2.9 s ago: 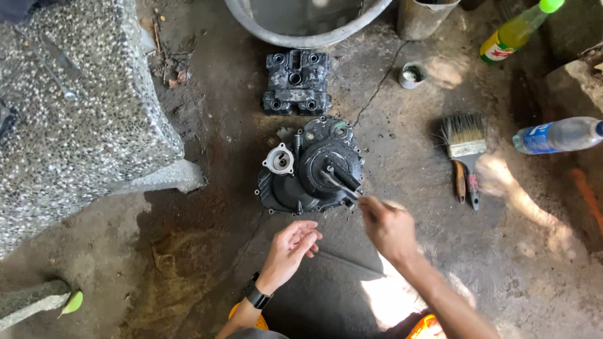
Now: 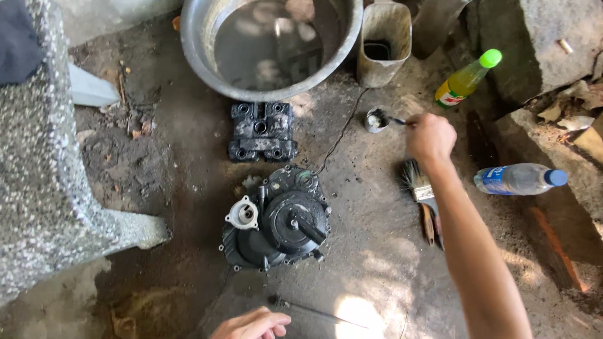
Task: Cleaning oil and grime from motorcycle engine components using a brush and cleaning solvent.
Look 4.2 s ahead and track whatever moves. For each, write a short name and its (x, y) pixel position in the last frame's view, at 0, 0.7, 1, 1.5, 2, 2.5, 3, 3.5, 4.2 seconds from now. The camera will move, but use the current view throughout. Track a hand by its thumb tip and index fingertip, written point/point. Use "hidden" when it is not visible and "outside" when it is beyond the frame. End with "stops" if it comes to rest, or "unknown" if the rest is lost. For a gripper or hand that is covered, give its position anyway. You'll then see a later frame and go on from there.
purple and white toothbrush: (399, 121) (341, 252) (337, 252) (345, 246) (330, 238) (334, 243) (325, 240) (335, 249) (386, 131)
left hand: outside/(284, 321) outside/(268, 337) outside outside outside/(270, 335) outside/(266, 334) outside/(264, 336) outside/(262, 334) (265, 335)/(268, 317)
right hand: (412, 127)/(410, 123) (362, 267)/(359, 257) (358, 263)/(354, 257) (360, 258)/(358, 253) (347, 251)/(345, 243) (350, 254)/(348, 246) (340, 249)/(338, 246) (356, 263)/(355, 254) (395, 131)/(394, 130)

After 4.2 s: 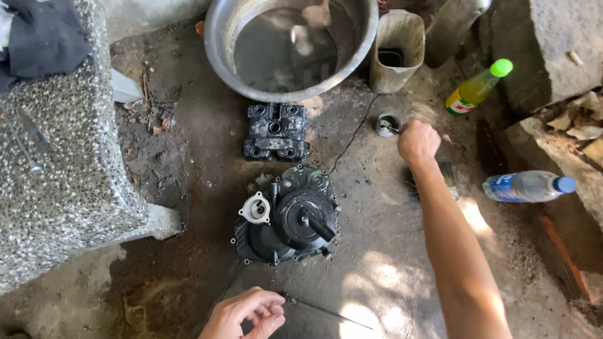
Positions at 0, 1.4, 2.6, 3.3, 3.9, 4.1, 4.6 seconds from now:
purple and white toothbrush: (397, 132) (336, 223) (337, 236) (314, 231) (326, 235) (358, 240) (351, 235)
left hand: (279, 315)/(281, 299) (280, 310)/(277, 296) (279, 305)/(278, 291) (276, 307)/(277, 292) (279, 307)/(281, 291) (279, 302)/(280, 288) (285, 296)/(284, 284)
right hand: (405, 132)/(404, 132) (355, 233)/(352, 225) (353, 244)/(351, 242) (329, 252)/(325, 242) (344, 246)/(342, 241) (367, 255)/(367, 248) (361, 252)/(362, 247)

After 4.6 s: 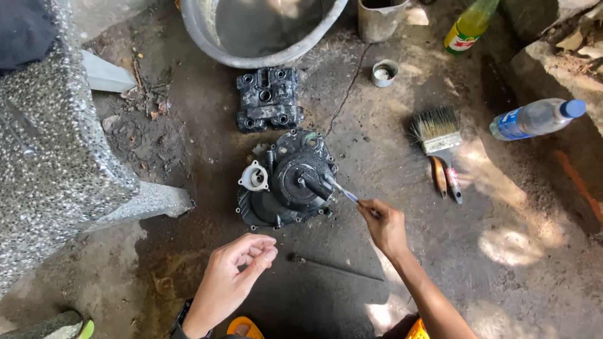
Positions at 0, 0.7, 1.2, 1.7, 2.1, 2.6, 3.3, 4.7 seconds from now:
purple and white toothbrush: (349, 194) (394, 136) (384, 75) (402, 84) (344, 192) (349, 196) (342, 194) (334, 203)
left hand: (272, 253)/(274, 243) (294, 236)/(287, 217) (282, 245)/(277, 219) (281, 238)/(275, 213) (292, 229)/(289, 208) (290, 233)/(286, 209) (293, 245)/(286, 226) (299, 245)/(293, 222)
right hand: (360, 209)/(361, 204) (405, 152)/(407, 152) (397, 73)/(393, 77) (413, 93)/(415, 91) (362, 203)/(359, 198) (363, 205)/(360, 201) (352, 208)/(352, 202) (342, 221)/(341, 212)

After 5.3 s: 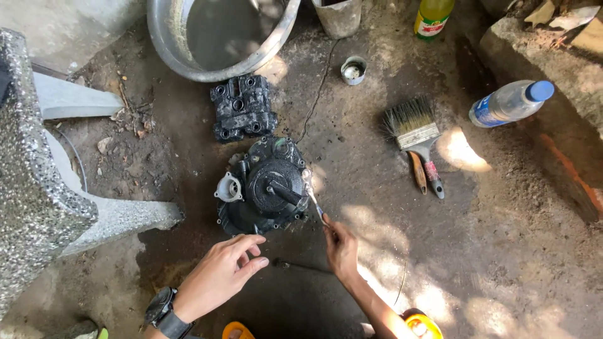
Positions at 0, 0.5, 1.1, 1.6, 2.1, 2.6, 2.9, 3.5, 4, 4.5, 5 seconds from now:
purple and white toothbrush: (318, 208) (368, 81) (355, 67) (373, 68) (327, 175) (322, 210) (316, 204) (315, 200) (318, 204) (311, 217) (319, 207)
left hand: (266, 262)/(266, 239) (258, 260)/(257, 238) (256, 274)/(255, 249) (254, 272)/(253, 246) (260, 261)/(257, 237) (259, 258)/(256, 235) (261, 258)/(258, 234) (262, 260)/(259, 235) (265, 260)/(262, 236) (271, 261)/(269, 235) (270, 261)/(268, 235)
right hand: (327, 227)/(326, 217) (379, 87)/(380, 88) (368, 67)/(367, 70) (386, 77)/(386, 79) (341, 184)/(340, 178) (335, 219)/(333, 215) (322, 218)/(320, 216) (321, 215)/(319, 213) (321, 219)/(317, 217) (319, 234)/(316, 229) (332, 221)/(330, 220)

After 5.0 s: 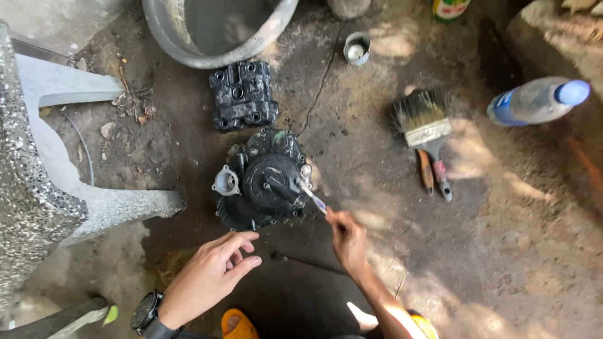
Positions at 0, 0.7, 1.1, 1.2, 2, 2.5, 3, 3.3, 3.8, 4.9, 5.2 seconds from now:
purple and white toothbrush: (318, 202) (369, 42) (360, 39) (360, 42) (322, 190) (328, 196) (325, 189) (332, 202) (327, 201) (319, 191) (320, 188)
left hand: (258, 262)/(258, 234) (256, 263)/(256, 234) (253, 259)/(256, 234) (253, 259)/(254, 234) (242, 255)/(242, 228) (242, 260)/(243, 231) (243, 261)/(244, 232) (243, 260)/(244, 231) (249, 257)/(249, 226) (252, 256)/(253, 227) (254, 256)/(254, 228)
right hand: (330, 218)/(328, 217) (382, 45)/(384, 46) (373, 39)/(369, 40) (373, 39)/(369, 38) (339, 202)/(337, 194) (343, 206)/(340, 200) (338, 198)/(338, 194) (344, 214)/(344, 208) (335, 217)/(334, 212) (325, 207)/(324, 204) (328, 207)/(326, 204)

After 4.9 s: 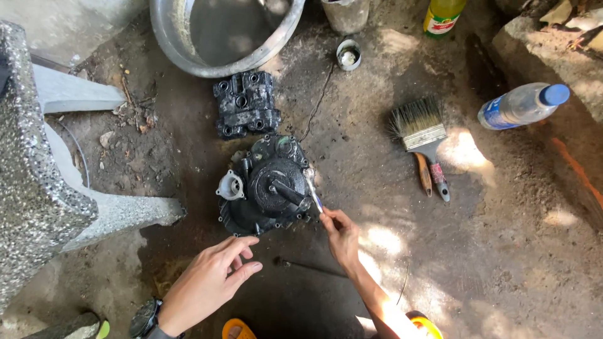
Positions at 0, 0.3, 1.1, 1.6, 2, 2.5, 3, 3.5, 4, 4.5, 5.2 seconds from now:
purple and white toothbrush: (318, 202) (319, 200) (326, 214) (366, 155) (359, 52) (352, 51) (338, 185) (319, 216) (314, 213) (320, 217) (322, 204)
left hand: (259, 266)/(258, 238) (260, 267)/(259, 239) (258, 268)/(257, 240) (257, 264)/(255, 237) (258, 274)/(258, 250) (251, 277)/(255, 251) (248, 274)/(248, 240) (253, 277)/(253, 243) (254, 275)/(253, 241) (255, 275)/(253, 242) (260, 272)/(256, 241)
right hand: (324, 219)/(323, 215) (326, 218)/(325, 215) (335, 230)/(333, 225) (372, 177)/(374, 174) (373, 57)/(374, 58) (367, 52)/(362, 52) (354, 199)/(354, 191) (326, 232)/(325, 227) (320, 233)/(319, 228) (327, 231)/(326, 226) (335, 217)/(331, 213)

